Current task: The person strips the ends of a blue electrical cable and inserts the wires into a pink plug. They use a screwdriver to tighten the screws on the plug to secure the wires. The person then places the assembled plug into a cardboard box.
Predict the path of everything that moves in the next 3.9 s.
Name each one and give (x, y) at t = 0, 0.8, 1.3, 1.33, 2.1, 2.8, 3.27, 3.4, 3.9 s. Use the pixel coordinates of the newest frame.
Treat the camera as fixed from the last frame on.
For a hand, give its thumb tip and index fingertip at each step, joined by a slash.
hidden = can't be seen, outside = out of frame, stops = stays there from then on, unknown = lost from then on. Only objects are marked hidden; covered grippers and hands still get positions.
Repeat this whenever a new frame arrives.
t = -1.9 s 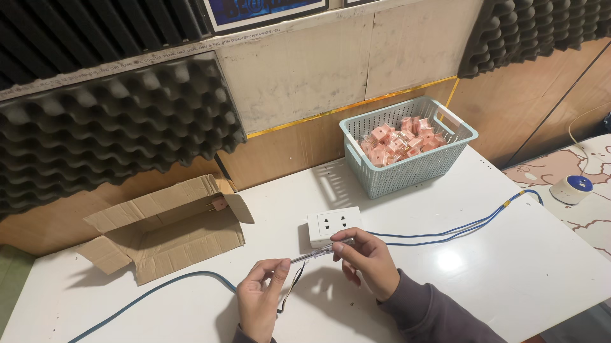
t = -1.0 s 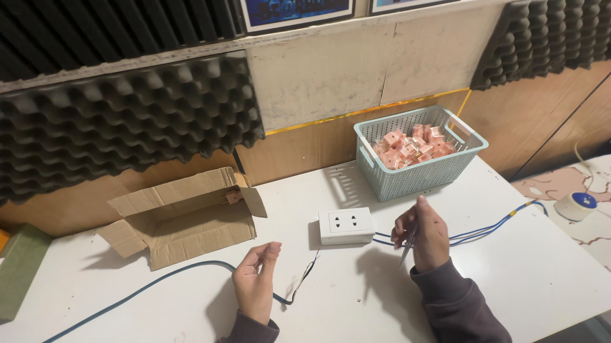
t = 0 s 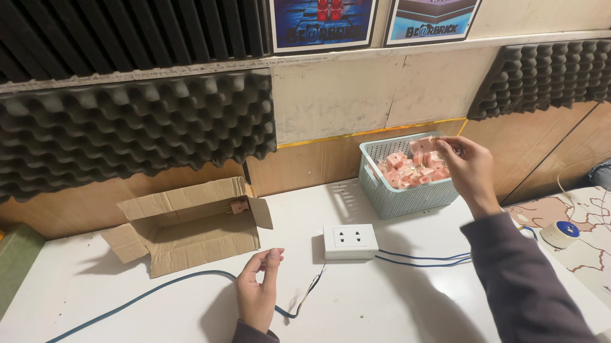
slim tester screwdriver: hidden (355, 264) (353, 274) (353, 274) (350, 290) hidden hidden hidden (426, 218)
pink two-pin plug: (422, 146) (321, 290) (325, 297) (325, 297) (332, 307) (327, 307) (272, 270) (289, 269) (299, 269)
clear plastic wrapper: (426, 145) (322, 279) (326, 286) (326, 286) (332, 297) (327, 302) (273, 271) (289, 269) (300, 269)
left hand: (274, 253)/(282, 255) (313, 277)/(316, 275) (322, 283)/(324, 285) (323, 283)/(324, 286) (323, 283)/(328, 293) (316, 283)/(322, 291) (249, 264)/(257, 264) (265, 263)/(270, 262) (278, 267)/(278, 262)
right hand: (438, 143)/(437, 143) (330, 265)/(327, 269) (337, 281)/(330, 282) (339, 282)/(331, 282) (347, 291)/(332, 285) (340, 287)/(329, 291) (332, 290)/(326, 302) (340, 264)/(338, 269) (404, 207)/(404, 207)

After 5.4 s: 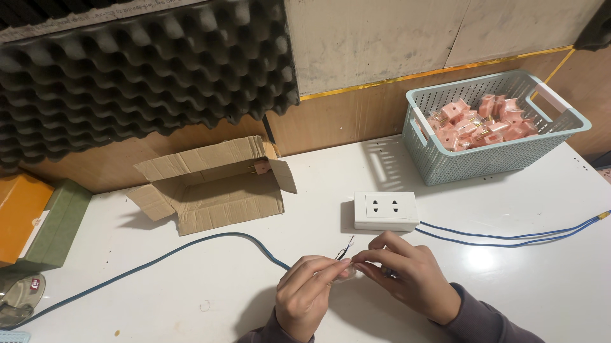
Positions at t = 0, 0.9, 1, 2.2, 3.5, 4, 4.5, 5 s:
slim tester screwdriver: (388, 272) (385, 269) (385, 267) hidden (423, 251) (429, 246) (426, 231) (404, 242)
pink two-pin plug: (347, 272) (344, 271) (344, 270) (367, 261) (381, 228) (384, 224) (389, 242) (379, 289)
clear plastic wrapper: hidden (345, 271) (344, 277) (162, 297) stops
left hand: (332, 264)/(347, 260) (333, 256)/(344, 254) (330, 255)/(341, 254) (388, 267)/(374, 236) (160, 282)/(150, 271) (355, 242)/(350, 220) (335, 254)/(330, 243) (346, 264)/(343, 262)
right hand: (362, 263)/(357, 259) (359, 264)/(353, 262) (358, 262)/(353, 263) (380, 245)/(375, 247) (398, 215)/(391, 218) (400, 209)/(394, 219) (397, 225)/(393, 235) (375, 243)/(370, 239)

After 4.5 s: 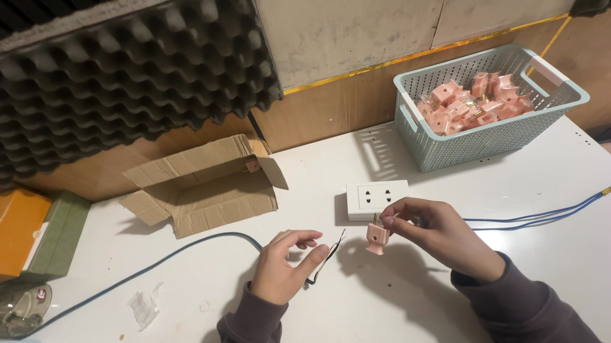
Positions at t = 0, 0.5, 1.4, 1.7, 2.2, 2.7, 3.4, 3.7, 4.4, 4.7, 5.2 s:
slim tester screwdriver: (416, 222) (394, 234) hidden hidden hidden hidden (390, 252) stops
pink two-pin plug: (377, 236) (370, 283) stops
left hand: (325, 250)/(321, 239) (338, 259)/(335, 257) (330, 247)/(327, 245) (336, 251)/(335, 248) (344, 256)/(344, 253) (341, 256)/(343, 251) (343, 255)/(335, 249) (340, 253)/(339, 253) (343, 257)/(342, 254) (344, 257)/(344, 255) (342, 253)/(350, 253)
right hand: (386, 218)/(384, 227) (365, 237)/(361, 232) (367, 238)/(357, 221) (360, 247)/(356, 233) (362, 243)/(358, 243) (369, 240)/(361, 226) (358, 251)/(355, 245) (360, 249)/(356, 246) (359, 253)/(354, 240) (358, 253)/(352, 248) (361, 247)/(348, 241)

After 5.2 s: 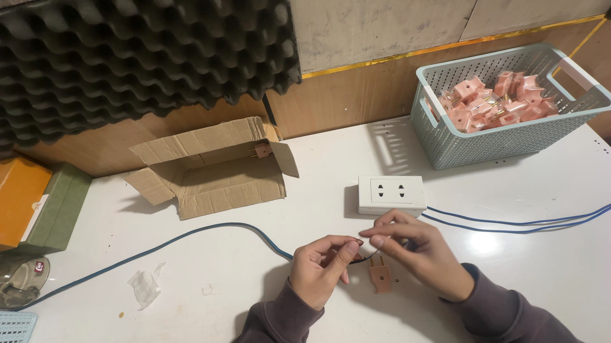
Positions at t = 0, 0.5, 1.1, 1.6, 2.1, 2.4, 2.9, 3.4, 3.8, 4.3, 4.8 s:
blue cable with stripped ends: (179, 238) (181, 243) (184, 245) (183, 248) (183, 252) (184, 252) (184, 251) (184, 252) (183, 251) (182, 247) (183, 245)
left hand: (355, 246)/(361, 246) (363, 259)/(372, 261) (367, 265)/(373, 261) (363, 258)/(376, 261) (366, 266)/(381, 271) (369, 266)/(380, 274) (362, 260)/(376, 262) (368, 267)/(380, 271) (359, 256)/(371, 251) (362, 255)/(363, 257) (365, 260)/(361, 259)
right hand: (374, 240)/(361, 233) (372, 256)/(363, 250) (372, 247)/(375, 250) (380, 237)/(361, 232) (374, 252)/(371, 254) (371, 256)/(376, 260) (381, 245)/(362, 231) (368, 254)/(373, 259) (375, 242)/(364, 213) (370, 251)/(365, 243) (375, 240)/(375, 247)

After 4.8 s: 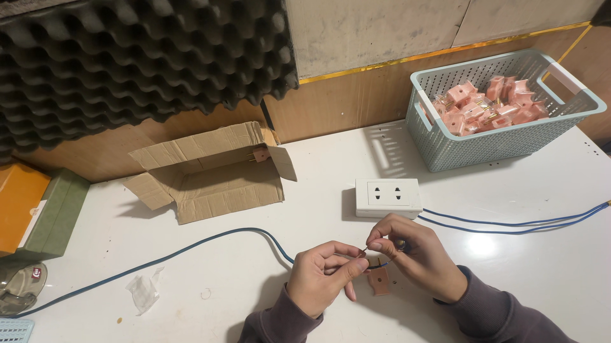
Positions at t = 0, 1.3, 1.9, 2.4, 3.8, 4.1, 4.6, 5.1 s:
slim tester screwdriver: (402, 248) hidden hidden (400, 252) hidden (426, 237) (409, 253) (405, 258)
blue cable with stripped ends: (183, 250) (179, 246) (175, 241) (177, 237) (179, 242) (181, 241) (182, 243) (178, 246)
left hand: (364, 262)/(360, 261) (356, 260)/(358, 264) (341, 251)/(344, 253) (345, 253)/(347, 255) (354, 251)/(356, 246) (362, 262)/(363, 260) (366, 272)/(369, 268) (367, 274)/(369, 274)
right hand: (374, 242)/(373, 249) (370, 246)/(368, 246) (387, 227)/(384, 222) (371, 238)/(373, 233) (374, 251)/(358, 242) (390, 225)/(381, 224) (375, 265)/(371, 263) (371, 269)/(364, 266)

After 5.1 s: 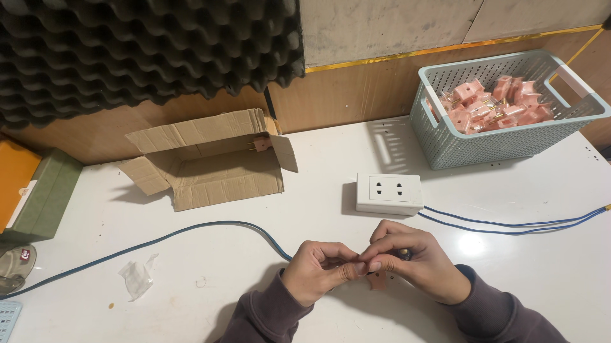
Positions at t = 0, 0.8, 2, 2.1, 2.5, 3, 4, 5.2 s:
left hand: (365, 268)/(368, 269) (364, 257)/(366, 256) (362, 258)/(363, 251) (364, 257)/(361, 252) (362, 254)/(361, 246) (364, 256)/(361, 249) (361, 252)/(354, 238) (357, 249)/(350, 231)
right hand: (371, 263)/(363, 260) (372, 245)/(368, 251) (373, 241)/(375, 248) (376, 240)/(374, 242) (384, 238)/(370, 220) (377, 243)/(372, 231) (387, 224)/(385, 234) (389, 224)/(379, 228)

